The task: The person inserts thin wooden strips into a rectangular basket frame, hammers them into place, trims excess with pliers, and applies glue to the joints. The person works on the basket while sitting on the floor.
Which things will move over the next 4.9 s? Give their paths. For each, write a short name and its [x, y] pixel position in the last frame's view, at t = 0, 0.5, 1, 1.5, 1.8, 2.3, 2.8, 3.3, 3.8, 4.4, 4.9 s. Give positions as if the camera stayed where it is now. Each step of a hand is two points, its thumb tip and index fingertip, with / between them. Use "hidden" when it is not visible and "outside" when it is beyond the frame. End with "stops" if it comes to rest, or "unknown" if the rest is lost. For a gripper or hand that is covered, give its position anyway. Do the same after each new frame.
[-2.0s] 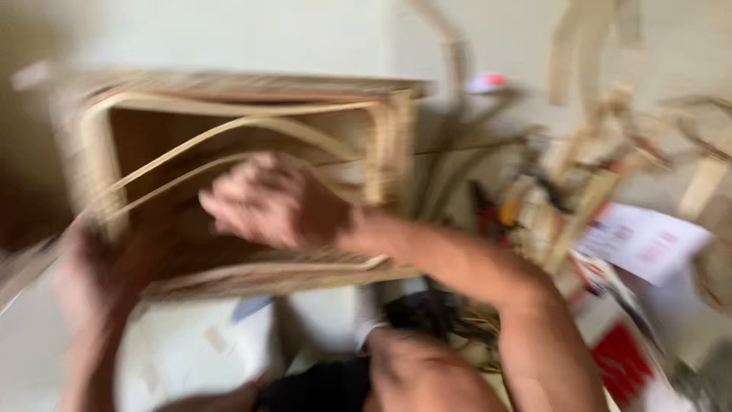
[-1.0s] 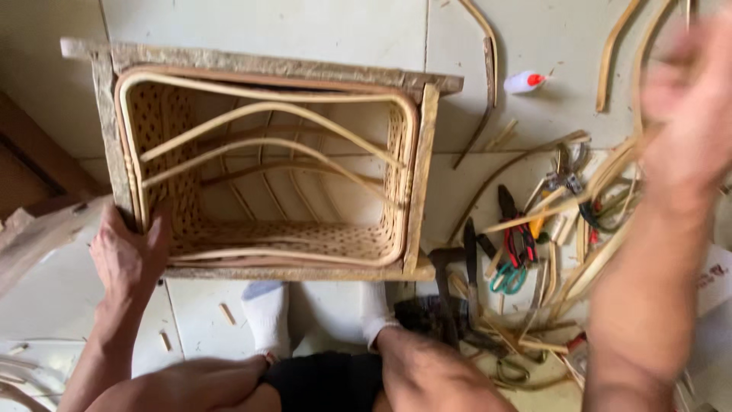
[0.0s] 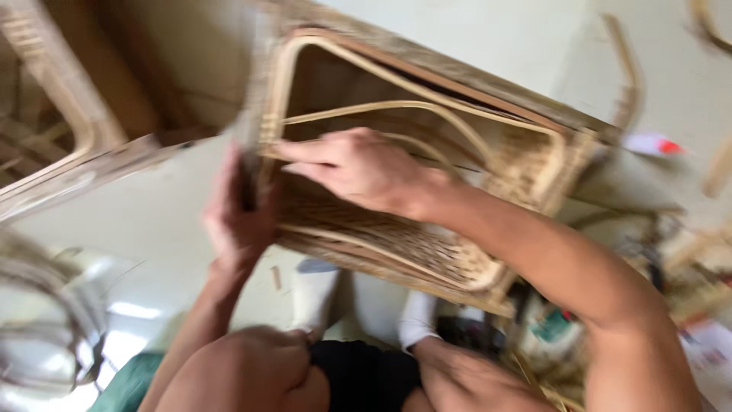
rectangular woven basket in wooden frame: [406, 160] [408, 159] [384, 164] [393, 153] [362, 165] [384, 164] [364, 123] [362, 127] [388, 129] [360, 139] [405, 124]
long bowed bamboo strip: [406, 142] [389, 135] [400, 161] stops
pale bent bamboo strip: [626, 57] [626, 57] [626, 57] [626, 57] [626, 57] [642, 60] [559, 170] [565, 170] [557, 170] [579, 136] [599, 127]
dark brown bent bamboo strip: [623, 114] [623, 114] [623, 114] [623, 114] [623, 114] [623, 114] [623, 114] [623, 114] [623, 114] [623, 114] [625, 141]
left hand: [267, 180]/[236, 146] [249, 181]/[253, 160] [279, 161]/[244, 115] [496, 105]/[459, 48] [459, 106]/[413, 53] [460, 93]/[418, 50] [393, 213]/[426, 184] [392, 231]/[405, 208] [431, 149]/[454, 109] [448, 74]/[424, 26] [468, 79]/outside
right hand: [288, 174]/[267, 149] [273, 177]/[261, 162] [306, 155]/[314, 101] [566, 154]/[596, 139] [537, 125]/[532, 127] outside [573, 84]/[589, 49] [539, 98]/[553, 69] [498, 99]/[506, 68] [510, 90]/[517, 83] [670, 55]/[674, 45]

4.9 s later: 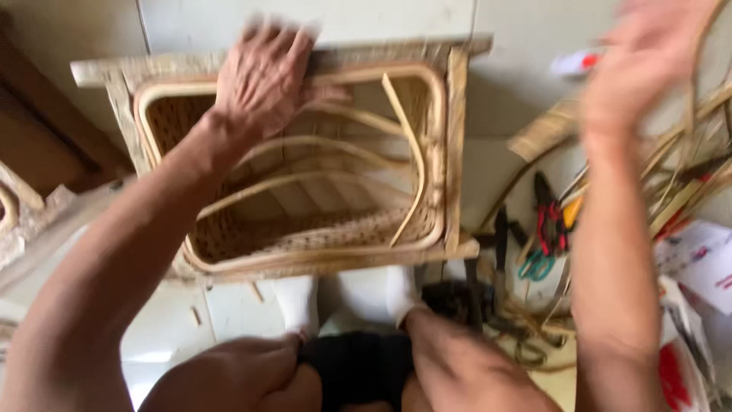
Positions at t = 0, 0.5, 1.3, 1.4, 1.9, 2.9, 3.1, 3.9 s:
rectangular woven basket in wooden frame: [297, 166] [303, 183] [305, 208] [307, 198] [301, 199] [335, 164] [340, 175] [345, 184]
dark brown bent bamboo strip: [549, 128] [383, 212] [380, 209] [382, 202] [377, 191] [439, 141] stops
pale bent bamboo strip: outside outside outside outside outside [450, 155] [401, 211] [382, 184]
left hand: [350, 108]/[312, 32] [310, 278]/[328, 247] [341, 155]/[325, 90] [335, 115]/[319, 67] [331, 115]/[321, 71] [311, 282]/[318, 245] [330, 289]/[342, 255] [325, 220]/[335, 179]
right hand: [568, 33]/[571, 21] [377, 138]/[381, 104] [352, 152]/[349, 120] [353, 148]/[350, 119] [347, 147]/[349, 121] unknown

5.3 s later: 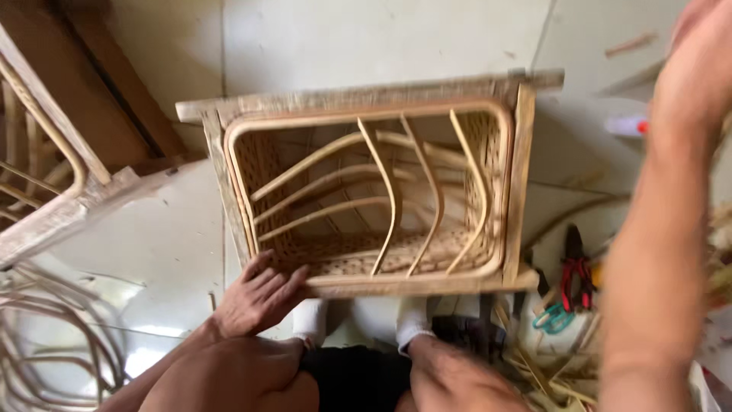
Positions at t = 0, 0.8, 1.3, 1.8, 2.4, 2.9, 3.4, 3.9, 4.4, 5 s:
rectangular woven basket in wooden frame: [372, 192] [371, 204] [369, 219] [371, 198] [392, 166] [387, 174] [389, 169] [395, 177] [380, 190] [373, 176]
brown bent bamboo strip: hidden [363, 223] [362, 233] [363, 214] [364, 190] stops
wide golden bent bamboo strip: [675, 264] [675, 264] [675, 264] [675, 264] outside [626, 230] [269, 262] [328, 227] [319, 217] [328, 206]
left hand: [300, 296]/[306, 269] [312, 323]/[311, 295] [305, 161]/[321, 136] [302, 154]/[330, 127] [320, 282]/[325, 251] [323, 295]/[323, 265] [314, 298]/[317, 273] [314, 300]/[316, 275] [266, 159]/[259, 118] [262, 117]/[295, 106]
right hand: outside [348, 183]/[349, 148] [342, 192]/[342, 159] [347, 175]/[353, 143] [717, 108]/[724, 113] [490, 88]/[476, 57] [290, 130]/[279, 86] [304, 139]/[307, 102] [294, 154]/[288, 115] [295, 154]/[295, 121]

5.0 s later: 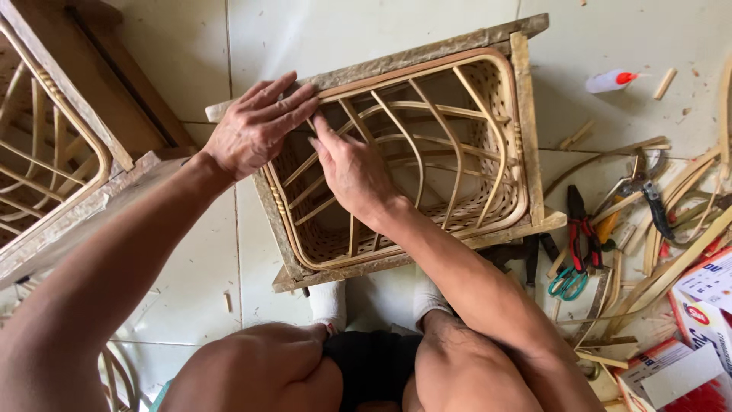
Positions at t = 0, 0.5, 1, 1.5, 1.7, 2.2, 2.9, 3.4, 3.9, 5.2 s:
rectangular woven basket in wooden frame: [389, 160] [406, 175] [385, 162] [376, 165] [373, 165] [378, 175] [387, 179] [378, 184] [363, 181] [350, 174]
wide golden bent bamboo strip: [347, 189] [316, 191] stops
hammer with dark handle: hidden hidden [511, 296] [483, 319] [466, 306] [541, 267] [419, 137] [479, 136] [482, 124] [502, 114]
left hand: [288, 111]/[320, 100] [307, 194]/[322, 159] [328, 327]/[351, 257] [320, 313]/[346, 265] [319, 305]/[347, 266] [283, 171]/[285, 148] [294, 42]/[287, 77] [303, 43]/[286, 85] [329, 50]/[300, 100] [263, 200]/[200, 163]
right hand: [318, 142]/[318, 114] [379, 165]/[391, 140] [489, 286]/[507, 276] [466, 319]/[466, 292] [440, 297]/[444, 265] [506, 250]/[504, 238] [367, 105]/[360, 81] [436, 87]/[428, 83] [451, 90]/[447, 84] [476, 63]/[472, 79]

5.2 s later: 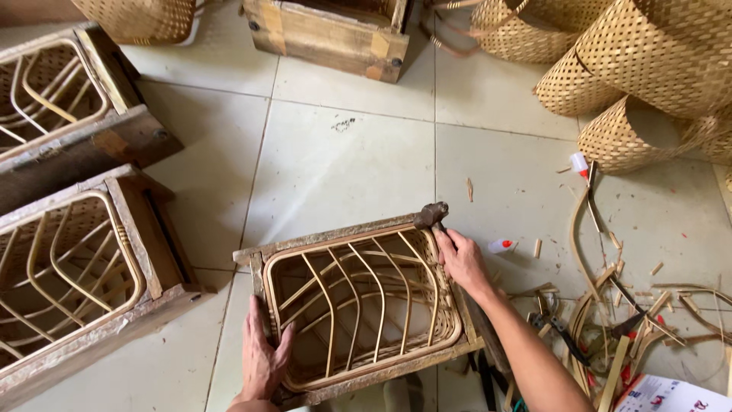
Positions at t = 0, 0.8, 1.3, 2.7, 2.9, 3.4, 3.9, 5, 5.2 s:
rectangular woven basket in wooden frame: [360, 307] [355, 312] [366, 304] [375, 231] [368, 238] [354, 240] [342, 229] stops
hammer with dark handle: [460, 263] [462, 264] [432, 261] [509, 273] [498, 271] [481, 350] [447, 209] [401, 171] [404, 166]
left hand: [291, 328]/[250, 296] [288, 327]/[246, 294] [295, 322]/[255, 294] [313, 233]/[288, 205] [324, 277]/[282, 256] [294, 227]/[285, 208] [281, 271]/[271, 249] stops
right hand: [439, 234]/[438, 244] [444, 236]/[439, 232] [406, 235]/[401, 230] [492, 240]/[497, 242] [481, 230]/[490, 236] [463, 307]/[460, 307] [428, 175]/[423, 175] [374, 138]/[371, 145] [376, 139]/[377, 149]

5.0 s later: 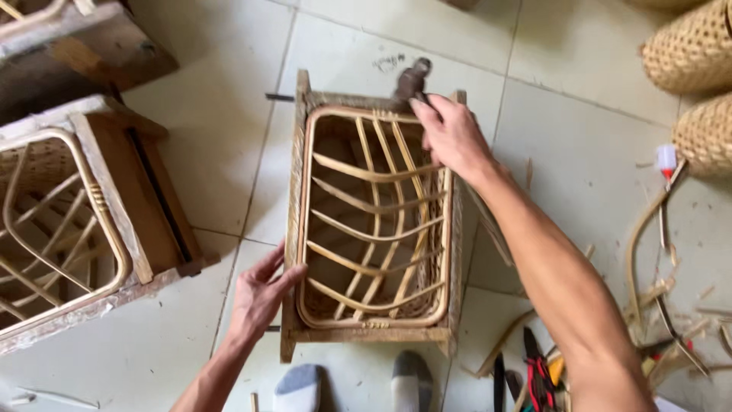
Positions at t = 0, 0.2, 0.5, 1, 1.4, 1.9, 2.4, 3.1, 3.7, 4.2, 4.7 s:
rectangular woven basket in wooden frame: [375, 217] [375, 213] [380, 221] [401, 211] [393, 208] [394, 220] [390, 222] [383, 232] [380, 223] [372, 244] [348, 235]
hammer with dark handle: [452, 149] [458, 142] [428, 154] [377, 268] [380, 367] [389, 396] [532, 392] [537, 360] [509, 271] [499, 346] [486, 335]
red and black pliers: [538, 372] [538, 372] [538, 372] [538, 372] [538, 372] [538, 372] [538, 372] [538, 372] [538, 372] [538, 372] [578, 388]
left hand: [301, 263]/[287, 233] [299, 266]/[286, 236] [302, 275]/[289, 246] [307, 326]/[299, 286] [327, 367]/[303, 319] [326, 371]/[308, 321] [352, 358]/[353, 329] [350, 359]/[347, 334] [346, 362]/[344, 333] [337, 382]/[334, 357] [281, 263]/[278, 257]
right hand: [421, 102]/[415, 109] [424, 103]/[422, 115] [391, 121]/[386, 128] [331, 262]/[320, 230] [341, 370]/[330, 331] [360, 400]/[358, 355] [506, 381]/[507, 364] [523, 326]/[518, 324] [492, 238]/[481, 234] [492, 323]/[500, 307] [555, 403]/[579, 396]

